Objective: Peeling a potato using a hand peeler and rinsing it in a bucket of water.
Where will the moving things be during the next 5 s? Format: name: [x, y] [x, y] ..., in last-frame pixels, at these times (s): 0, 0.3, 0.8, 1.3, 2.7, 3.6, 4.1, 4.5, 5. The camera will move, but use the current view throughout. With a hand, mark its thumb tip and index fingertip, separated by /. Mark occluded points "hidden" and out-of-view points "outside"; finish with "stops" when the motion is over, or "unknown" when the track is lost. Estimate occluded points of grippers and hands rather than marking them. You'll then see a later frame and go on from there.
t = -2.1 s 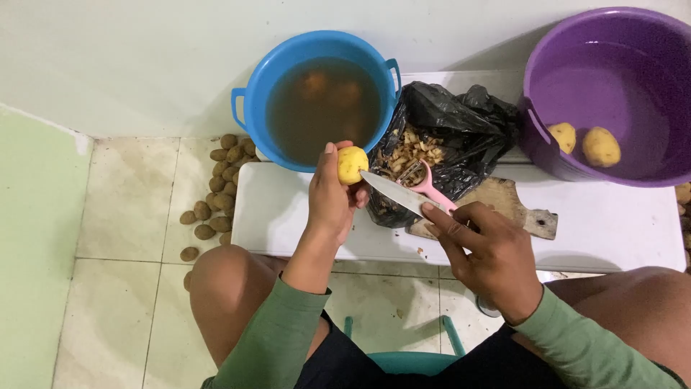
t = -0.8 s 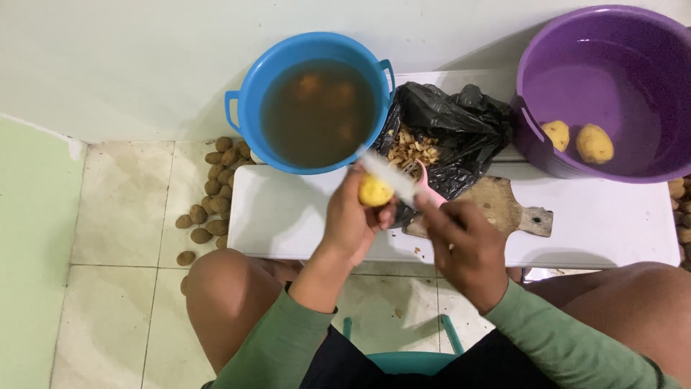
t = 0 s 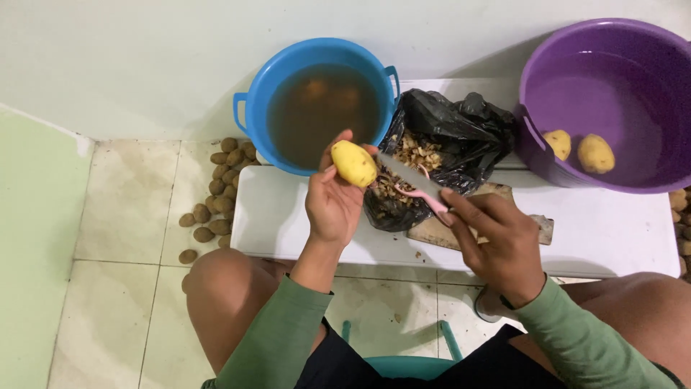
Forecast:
peeled yellow potato: [354, 163] [345, 168] [346, 166] [351, 167] [375, 177] [361, 160] [362, 162] [363, 167] [375, 175]
kitchen knife: [432, 189] [414, 210] [417, 211] [417, 211] [420, 197] [443, 194] [445, 197] [440, 199] [431, 205]
left hand: [331, 165]/[347, 133] [322, 167]/[346, 137] [329, 160]/[352, 137] [332, 157]/[359, 141] [357, 166]/[383, 149] [373, 177]/[364, 141] [364, 172]/[366, 142] [369, 186]/[364, 133] [378, 192]/[380, 140]
right hand: [450, 213]/[445, 193] [437, 228]/[429, 214] [438, 234]/[430, 212] [436, 231]/[429, 213] [438, 217]/[430, 199] [465, 211]/[461, 197] [467, 211]/[462, 198] [458, 216]/[454, 200] [448, 222]/[442, 206]

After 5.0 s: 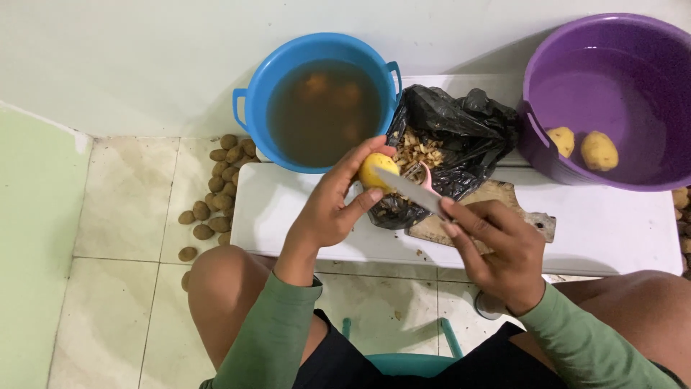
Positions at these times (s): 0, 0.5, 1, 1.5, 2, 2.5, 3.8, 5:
peeled yellow potato: [378, 173] [392, 180] [367, 182] [356, 185] [363, 183] [360, 188] [369, 192] [348, 183]
kitchen knife: [434, 203] [454, 175] [432, 196] [428, 207] [427, 207] [419, 210] [458, 177] [434, 213]
left hand: [381, 191]/[383, 138] [396, 199]/[396, 144] [350, 170]/[373, 153] [340, 169]/[359, 162] [352, 164]/[362, 159] [339, 162]/[369, 164] [376, 172]/[387, 179] [342, 167]/[353, 158]
right hand: [452, 220]/[446, 204] [470, 196]/[463, 176] [453, 214]/[444, 198] [453, 225]/[442, 209] [442, 234]/[441, 207] [438, 228]/[430, 211] [472, 195]/[471, 181] [454, 229]/[445, 214]

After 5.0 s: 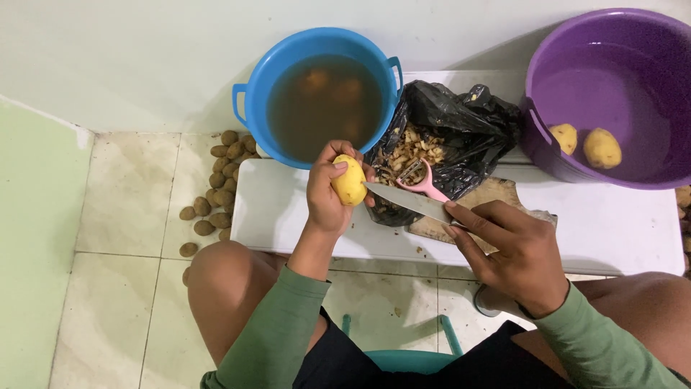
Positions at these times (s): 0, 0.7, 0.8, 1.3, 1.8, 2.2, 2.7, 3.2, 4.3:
peeled yellow potato: [348, 179] [350, 180] [346, 177] [352, 184] [368, 170] [391, 173] [387, 183] [379, 178] [375, 178]
kitchen knife: [434, 210] [422, 216] [420, 210] [438, 178] [452, 178] [460, 163] [426, 212] [443, 191] [416, 212]
left hand: [341, 163]/[353, 154] [345, 156]/[357, 157] [342, 156]/[353, 154] [342, 156]/[360, 161] [356, 162]/[366, 144] [374, 164]/[391, 141] [352, 155]/[402, 161] [346, 152]/[393, 158] [347, 156]/[391, 163]
right hand: [454, 226]/[445, 211] [434, 234]/[430, 218] [434, 231]/[428, 217] [451, 200]/[450, 181] [470, 202]/[461, 180] [472, 192]/[466, 171] [443, 222]/[433, 204] [459, 208]/[454, 192] [438, 229]/[428, 213]

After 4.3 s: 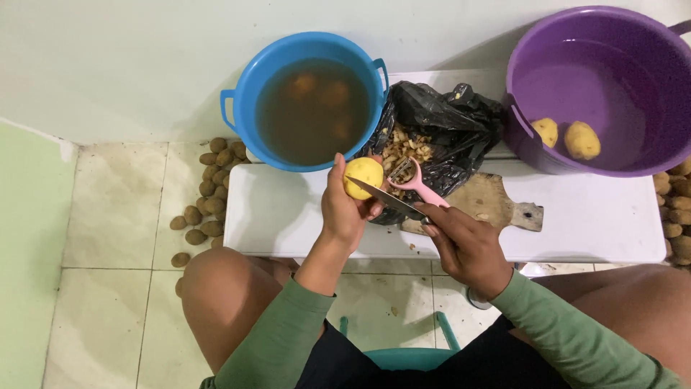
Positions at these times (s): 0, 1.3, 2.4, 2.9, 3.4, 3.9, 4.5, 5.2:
peeled yellow potato: [364, 178] [364, 185] [367, 190] [366, 192] [368, 192] [366, 192] [359, 190] [360, 188]
kitchen knife: [406, 210] [422, 194] [417, 190] [413, 207] [424, 189] [407, 205] [411, 207] [417, 197]
left hand: [336, 158]/[380, 163] [352, 160]/[373, 168] [356, 167]/[375, 182] [350, 166]/[373, 179] [358, 166]/[376, 183] [350, 167]/[371, 182] [343, 165]/[368, 176] [350, 170]/[374, 178]
right hand: [428, 225]/[417, 210] [442, 206]/[430, 190] [438, 207]/[428, 195] [432, 217]/[424, 202] [445, 205]/[435, 190] [434, 218]/[421, 210] [432, 217]/[423, 205] [444, 212]/[430, 196]

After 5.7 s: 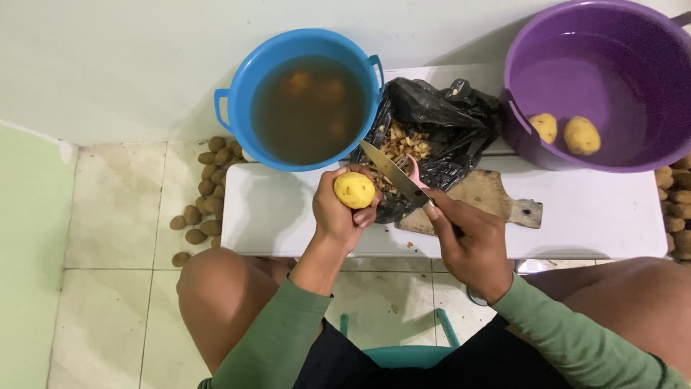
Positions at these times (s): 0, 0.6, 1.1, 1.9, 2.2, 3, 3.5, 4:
peeled yellow potato: [354, 190] [360, 191] [377, 178] [371, 182] [374, 181] [379, 186] [385, 175] [418, 182]
kitchen knife: [412, 191] [403, 206] [422, 184] [444, 149] [407, 195] [448, 158] [470, 190] [488, 203]
left hand: [342, 168]/[368, 176] [348, 168]/[373, 179] [352, 152]/[392, 168] [347, 157]/[380, 195] [349, 159]/[380, 191] [360, 163]/[385, 179] [368, 166]/[381, 158] [422, 199]/[415, 157]
right hand: [435, 210]/[426, 195] [426, 220]/[414, 205] [444, 201]/[434, 182] [467, 172]/[459, 156] [432, 211]/[420, 195] [462, 179]/[459, 152] [487, 212]/[480, 182] [424, 195]/[421, 164]

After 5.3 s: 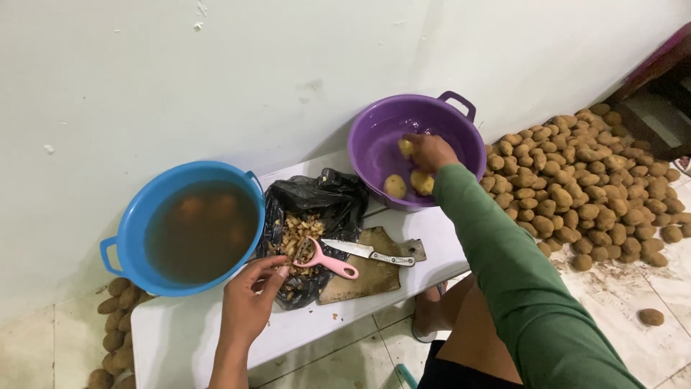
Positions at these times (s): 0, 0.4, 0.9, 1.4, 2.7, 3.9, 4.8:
peeled yellow potato: [408, 147] [397, 161] stops
unpeeled brown potato: hidden hidden hidden hidden [219, 234] [213, 249] [217, 237]
left hand: [284, 270]/[289, 261] [280, 276]/[278, 270] [192, 263]/[198, 255] [245, 235]/[241, 215] [207, 254]/[204, 237] [190, 240]/[195, 249] [208, 240]/[210, 236]
right hand: [419, 154]/[401, 136] [410, 130]/[411, 127] [392, 163]/[397, 133] [375, 172]/[368, 157] [239, 238]/[215, 213] [219, 252]/[231, 251] [227, 232]/[237, 229]

